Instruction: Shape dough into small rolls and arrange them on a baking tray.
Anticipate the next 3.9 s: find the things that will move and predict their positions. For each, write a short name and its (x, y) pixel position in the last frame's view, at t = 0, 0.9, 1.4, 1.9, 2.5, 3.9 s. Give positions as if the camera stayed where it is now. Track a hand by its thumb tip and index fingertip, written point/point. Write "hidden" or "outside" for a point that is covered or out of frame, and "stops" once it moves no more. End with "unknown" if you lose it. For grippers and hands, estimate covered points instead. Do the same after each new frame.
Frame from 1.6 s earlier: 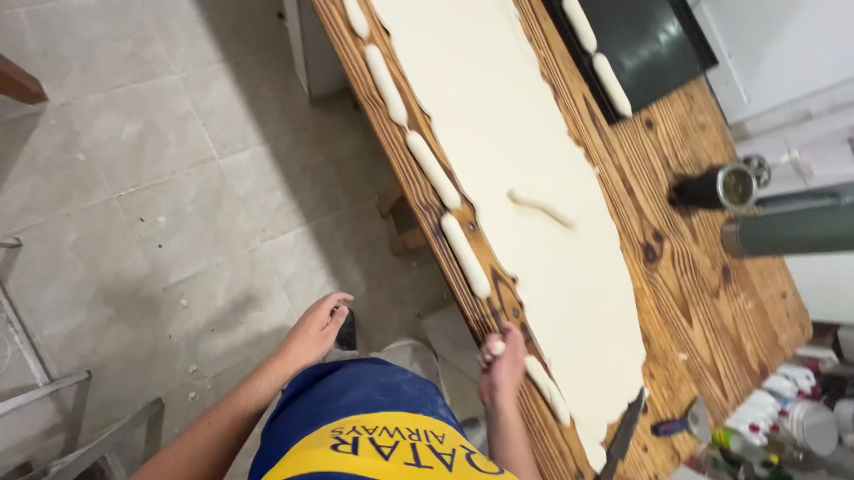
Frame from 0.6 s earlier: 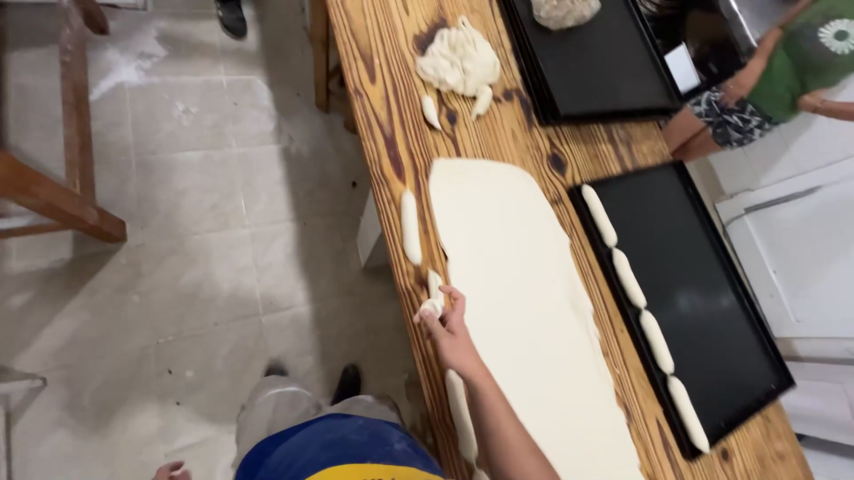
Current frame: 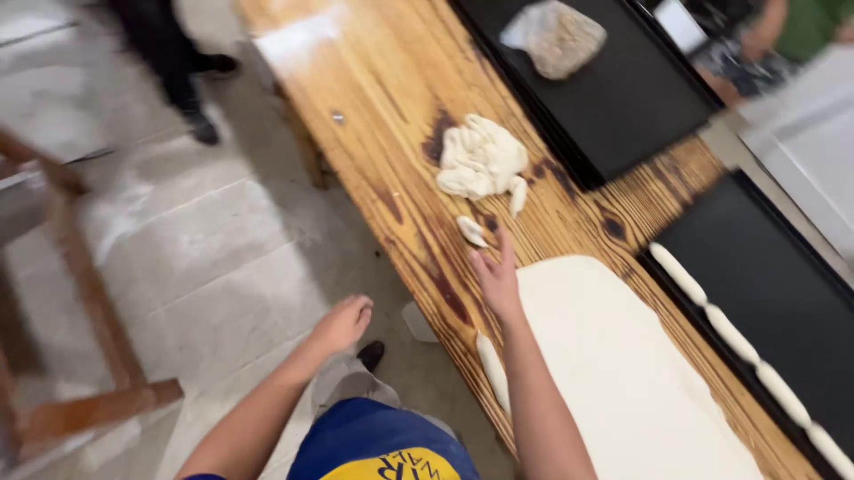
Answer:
small dough ball: (505, 351) (444, 204) stops
dough roll: (492, 369) (483, 378) (487, 356) (502, 348) (691, 270) (698, 262)
left hand: (371, 311)/(374, 306) (469, 363)/(489, 360) (493, 358)/(511, 337) (485, 340)/(497, 326) (670, 258)/(684, 255) (661, 276)/(677, 270)
right hand: (480, 256)/(503, 232) (488, 396)/(500, 376) (492, 357)/(514, 337) (514, 361)/(529, 351) (705, 286)/(716, 277) (701, 291)/(708, 279)

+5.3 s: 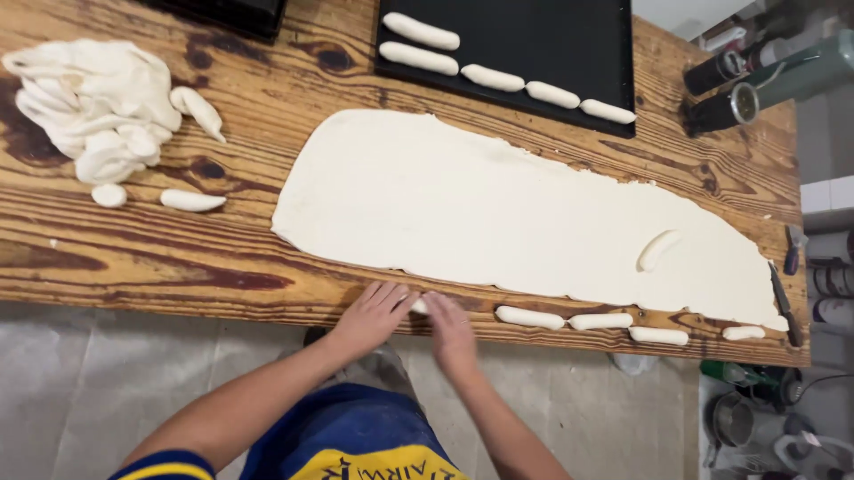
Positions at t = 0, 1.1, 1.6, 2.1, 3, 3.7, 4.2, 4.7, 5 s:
dough roll: (419, 305) (378, 308) (400, 308) (396, 290) (418, 14) stops
dough roll: (530, 317) (530, 317) (530, 317) (530, 317) (530, 317) (530, 317) (530, 317) (534, 308) (510, 322)
left hand: (407, 318)/(419, 298) (398, 348)/(400, 298) (379, 312)/(376, 288) (383, 319)/(389, 301) (390, 9)/outside (330, 201)/(333, 197) (458, 341)/(472, 330) (539, 320)/(533, 287) (498, 327)/(508, 314)

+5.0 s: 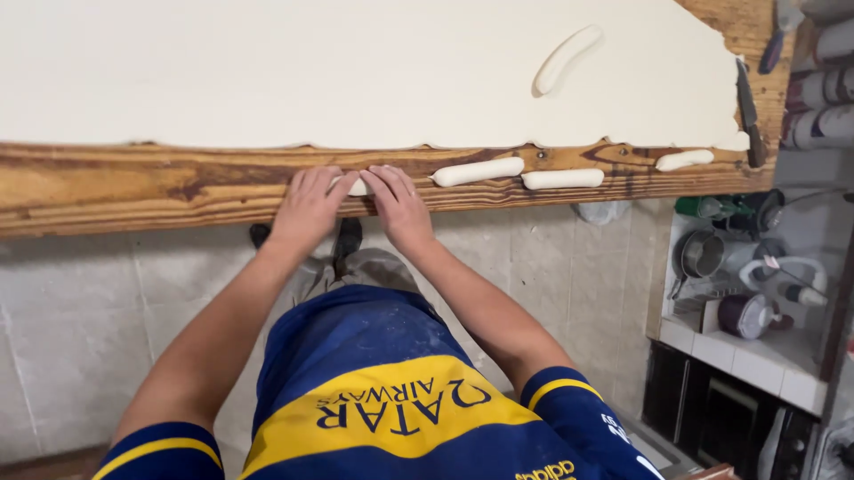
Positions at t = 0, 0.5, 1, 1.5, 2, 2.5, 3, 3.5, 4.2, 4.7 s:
dough roll: (356, 185) (346, 178) (344, 165) (332, 191) outside outside outside outside stops
dough roll: (478, 171) (478, 171) (478, 171) (478, 171) (478, 171) (478, 171) (478, 171) (478, 171) (489, 179) (449, 161)
left hand: (341, 195)/(355, 176) (357, 171)/(358, 149) (350, 173)/(328, 130) (317, 210)/(315, 188) outside unknown
right hand: (374, 193)/(364, 171) (337, 187)/(323, 168) (356, 178)/(351, 140) (344, 201)/(332, 178) outside outside outside (267, 125)/(259, 122) (490, 185)/(490, 165) (441, 160)/(447, 124)

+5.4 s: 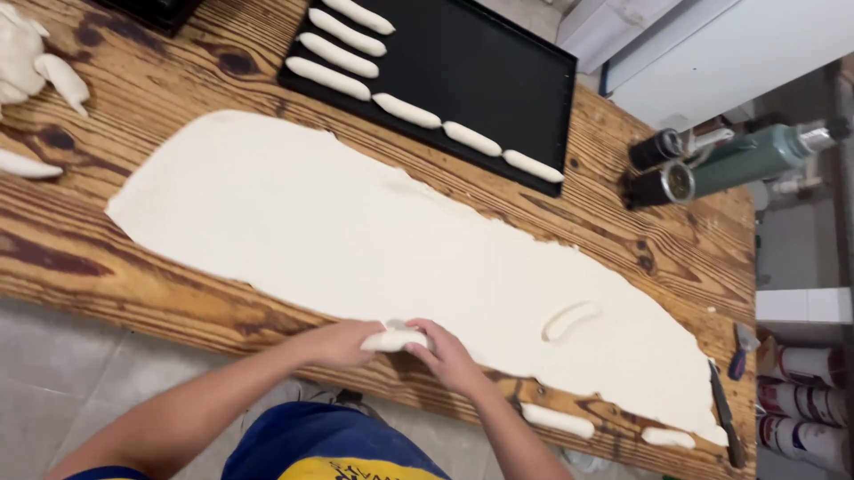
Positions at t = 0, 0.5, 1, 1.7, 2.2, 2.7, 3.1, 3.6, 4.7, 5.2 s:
dough roll: (395, 340) (360, 33) (377, 4) outside outside outside outside outside outside hidden
dough roll: (558, 420) (558, 420) (558, 420) (558, 420) (558, 420) (569, 428) (528, 417) (517, 414) (372, 30) hidden
left hand: (375, 350)/(384, 346) (341, 38)/(344, 33) unknown
right hand: (408, 342)/(406, 324) (376, 53)/(379, 27) (386, 8)/outside (395, 117)/(395, 95) (423, 374)/(427, 357) (564, 446)/(579, 421) (532, 431)/(540, 406) (527, 424)/(535, 401) (392, 37)/(394, 16) unknown

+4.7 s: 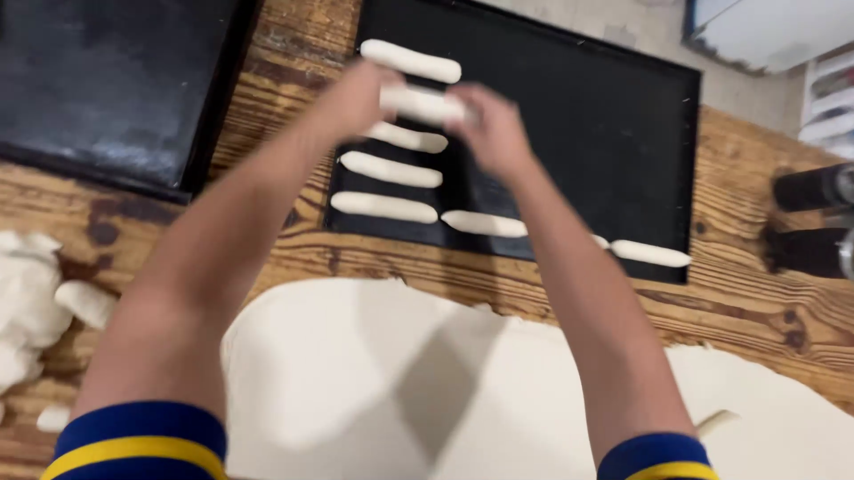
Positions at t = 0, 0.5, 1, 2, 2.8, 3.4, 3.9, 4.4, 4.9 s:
curved dough roll: (718, 424) (718, 424) (718, 424) (718, 424) (721, 466) outside outside outside outside

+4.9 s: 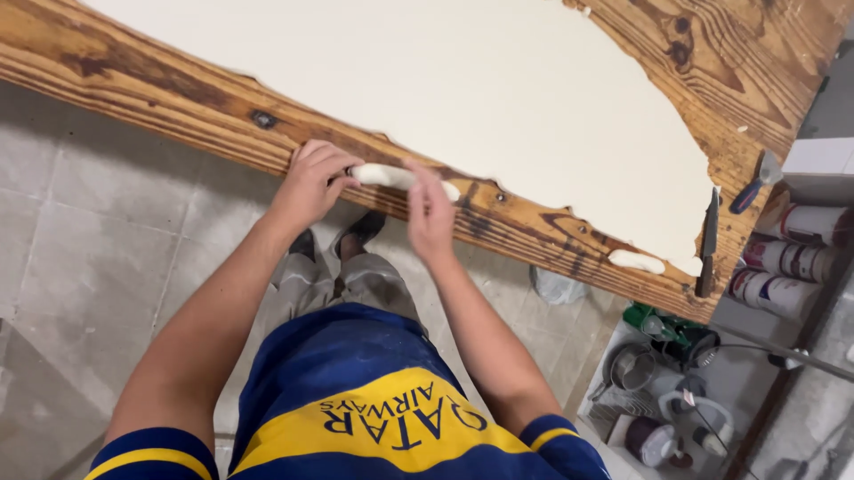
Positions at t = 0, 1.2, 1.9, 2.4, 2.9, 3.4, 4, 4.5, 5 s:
curved dough roll: (399, 179) (389, 173) (388, 160) stops
left hand: (360, 183)/(362, 164) (355, 183)/(357, 161) (337, 180)/(342, 160) (306, 134)/(316, 127) (307, 125)/(316, 130) (292, 119)/(303, 104) (297, 122)/(304, 100) (295, 124)/(307, 104) (307, 124)/(316, 108)
right hand: (424, 183)/(417, 162) (429, 162)/(419, 150) (355, 133)/(334, 122) (303, 106)/(293, 97) (343, 153)/(327, 144) (330, 120)/(314, 110) (315, 108)/(305, 109) (321, 113)/(311, 102) (336, 118)/(330, 92)

